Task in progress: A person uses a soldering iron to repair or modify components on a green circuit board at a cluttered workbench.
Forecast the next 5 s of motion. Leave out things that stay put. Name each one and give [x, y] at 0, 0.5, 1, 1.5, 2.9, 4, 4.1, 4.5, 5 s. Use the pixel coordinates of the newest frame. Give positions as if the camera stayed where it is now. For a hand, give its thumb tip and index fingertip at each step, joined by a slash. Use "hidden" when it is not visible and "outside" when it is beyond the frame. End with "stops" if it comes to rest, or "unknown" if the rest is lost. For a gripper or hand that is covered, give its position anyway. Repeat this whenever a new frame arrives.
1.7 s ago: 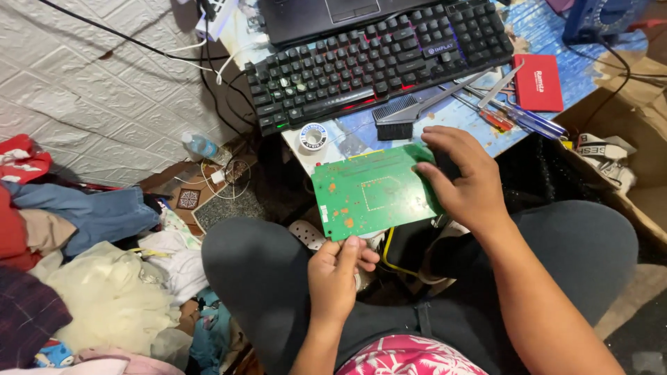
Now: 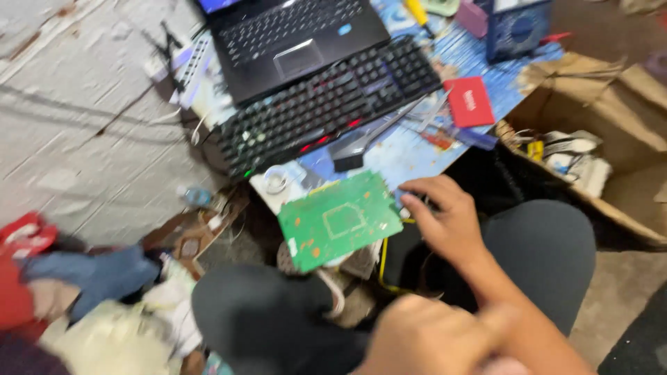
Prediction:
yellow-handled soldering iron: [415, 8] [415, 8] outside outside outside outside outside outside outside
left hand: [498, 339]/[482, 298] [385, 218]/[388, 176] [375, 179]/[369, 164] [375, 199]/[372, 178] [352, 169]/[346, 147] [210, 66]/[222, 54] [199, 64]/[216, 51] [206, 69]/[177, 34] [198, 89]/[157, 56]
right hand: [401, 201]/[398, 193] [407, 161]/[398, 152] outside [405, 9]/[412, 7] outside outside outside outside outside

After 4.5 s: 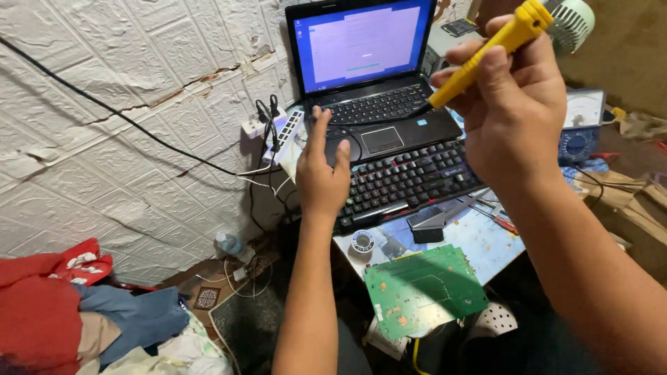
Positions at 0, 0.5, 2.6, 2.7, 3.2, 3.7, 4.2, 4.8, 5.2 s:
yellow-handled soldering iron: [529, 21] [628, 43] hidden [618, 235] [544, 294] [501, 314] [522, 342] [541, 343] [520, 338]
thin flat metal blade: [507, 201] [507, 201] [507, 201] [507, 201] [507, 201] [507, 201] [500, 205] [516, 186] [554, 253]
left hand: [344, 142]/[328, 113] [317, 154]/[292, 124] outside outside/[492, 367] [513, 324]/[490, 282] [458, 323]/[462, 306] [485, 345]/[496, 339] [497, 345]/[508, 338] [490, 346]/[485, 322]
right hand: [494, 50]/[490, 34] [601, 59]/[588, 48] unknown

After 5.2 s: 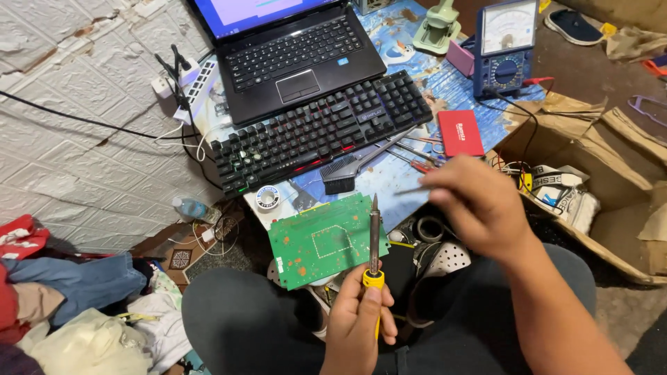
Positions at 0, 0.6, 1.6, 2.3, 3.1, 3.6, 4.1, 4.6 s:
yellow-handled soldering iron: [373, 278] [410, 261] [416, 260] [402, 265] [391, 226] [444, 196] [426, 205] [421, 206]
thin flat metal blade: [415, 191] [478, 148] [458, 188] [431, 99] stops
left hand: [375, 286]/[382, 263] [415, 273]/[408, 245] [423, 273]/[410, 244] [398, 286]/[393, 283] [402, 269]/[407, 225] [301, 200]/[298, 183] [291, 202]/[288, 190] [285, 192]/[279, 193]
right hand: [437, 190]/[423, 181] [486, 162]/[488, 158] [472, 179]/[476, 177] [441, 107]/[445, 85] [413, 269]/[412, 231] [485, 220]/[460, 188] [467, 225]/[442, 201] [449, 232]/[436, 204]

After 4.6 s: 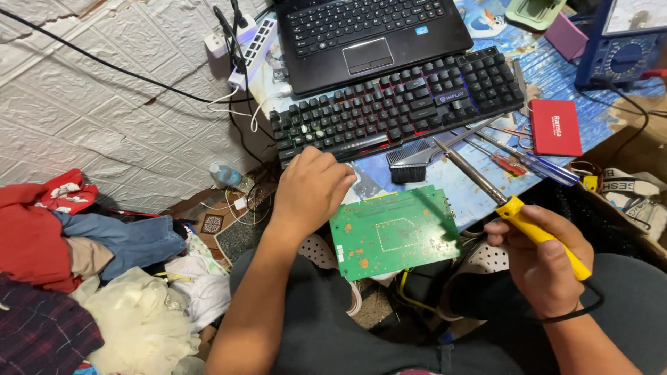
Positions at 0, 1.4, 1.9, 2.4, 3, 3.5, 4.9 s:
yellow-handled soldering iron: [511, 209] [485, 188] [523, 225] [486, 243] [481, 252] [476, 258] [463, 259]
small solder wire spool: hidden hidden hidden [285, 235] [299, 225] stops
left hand: [354, 177]/[346, 177] [411, 262]/[414, 261] [340, 233]/[343, 228] [350, 241]/[350, 238] [354, 240]/[355, 239] stops
right hand: [547, 244]/[528, 210] [464, 245]/[494, 226] [578, 247]/[541, 224] [519, 258]/[504, 237] [527, 261]/[497, 247] [510, 268]/[492, 251] [493, 268]/[478, 252]

